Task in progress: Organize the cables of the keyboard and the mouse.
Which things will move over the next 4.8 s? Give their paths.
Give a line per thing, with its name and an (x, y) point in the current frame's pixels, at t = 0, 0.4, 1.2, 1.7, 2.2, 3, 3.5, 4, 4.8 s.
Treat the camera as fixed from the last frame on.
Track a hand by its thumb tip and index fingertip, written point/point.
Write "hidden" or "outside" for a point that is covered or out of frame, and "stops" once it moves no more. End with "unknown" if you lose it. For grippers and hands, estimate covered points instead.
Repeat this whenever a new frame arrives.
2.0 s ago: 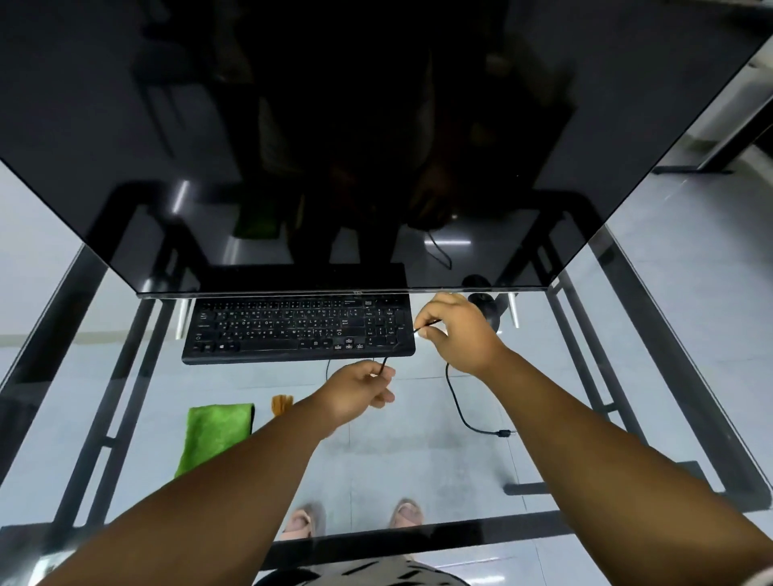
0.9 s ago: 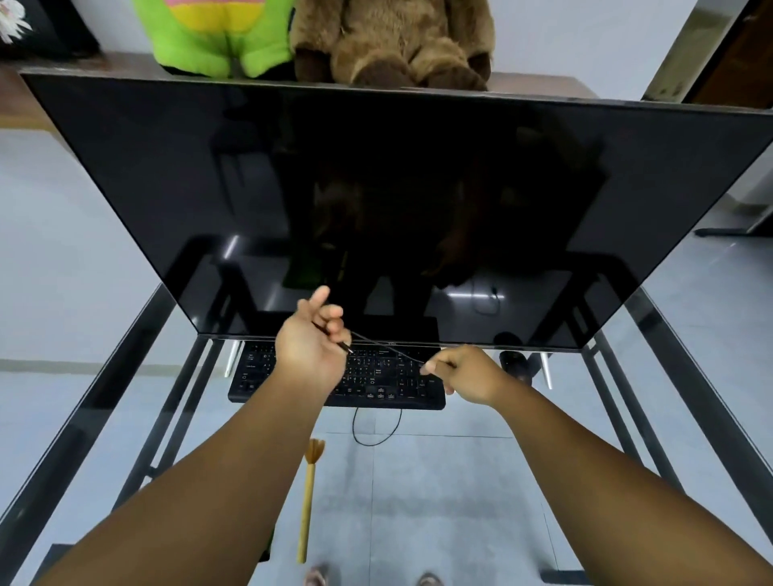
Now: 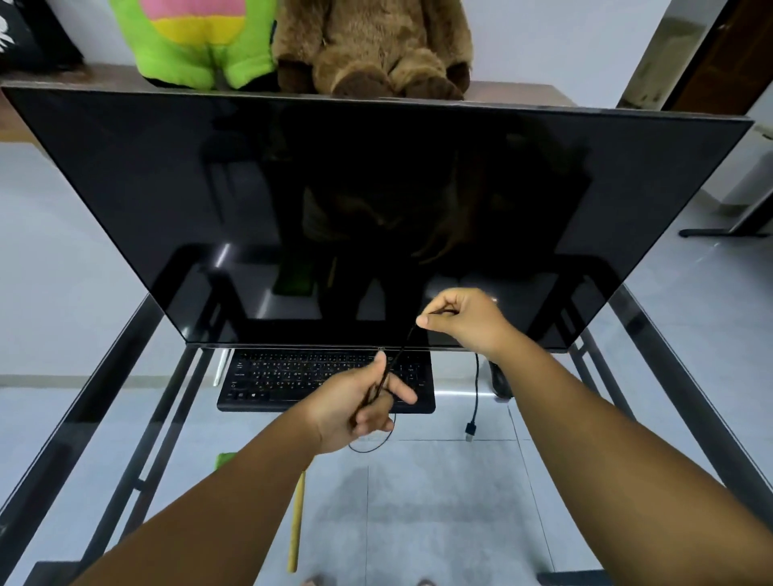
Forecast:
black USB cable: (406, 340) (389, 355) (405, 344) (396, 349) (402, 336) (412, 329) (415, 334) stops
left hand: (384, 357)/(413, 400) (314, 316)/(328, 312) (391, 359)/(410, 379) (382, 325)/(385, 363) (383, 309)/(382, 338) (394, 301)/(398, 329) (394, 318)/(405, 329) stops
right hand: (417, 322)/(424, 321) (417, 361)/(415, 381) (432, 302)/(425, 316) (424, 336)/(424, 339) (430, 343)/(422, 348) (415, 346)/(421, 346) (433, 332)/(431, 325) (443, 314)/(441, 306) (437, 322)/(436, 314)

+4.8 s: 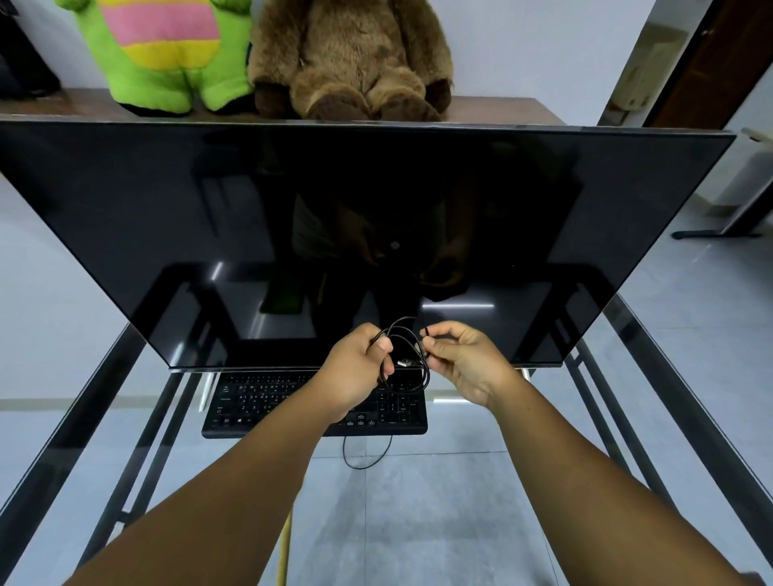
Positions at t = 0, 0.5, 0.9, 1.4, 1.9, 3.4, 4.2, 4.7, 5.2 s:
black USB cable: (405, 355) (398, 349) (402, 347) (410, 342) (405, 346) (456, 397) stops
left hand: (383, 337)/(391, 350) (376, 338)/(383, 345) (376, 345)/(392, 345) (379, 378)/(390, 339) (388, 345)/(383, 339) (447, 396)/(438, 388) (448, 389)/(437, 389) (444, 387)/(432, 379) (381, 412)/(384, 395)
right hand: (424, 343)/(423, 334) (423, 332)/(416, 341) (418, 348)/(419, 348) (426, 346)/(428, 346) (419, 353)/(422, 352) (492, 434)/(507, 399) (491, 434)/(507, 400) (492, 433)/(509, 399) (448, 440)/(460, 399)

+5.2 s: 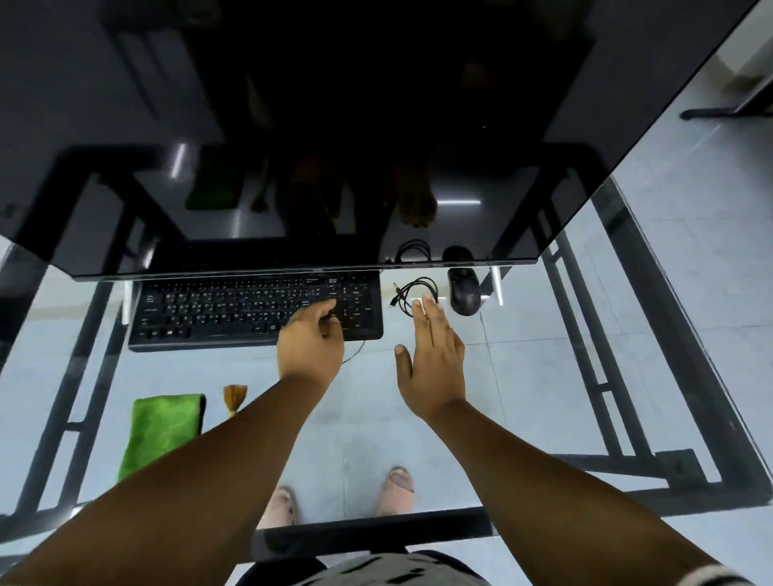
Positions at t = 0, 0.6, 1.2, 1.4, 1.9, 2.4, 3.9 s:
green cleaning cloth: (162, 433) (162, 433) (156, 461) (162, 454) (107, 386) outside outside
small wooden brush: (234, 402) (234, 402) (254, 433) (266, 414) (226, 324) outside outside
left hand: (327, 320)/(332, 301) (143, 398)/(101, 384) (167, 433)/(135, 444) (161, 425)/(141, 425) (94, 351)/(73, 358) outside outside
right hand: (403, 346)/(418, 303) (235, 397)/(260, 377) (240, 424)/(254, 431) (251, 406)/(265, 408) (199, 319)/(222, 324) outside outside

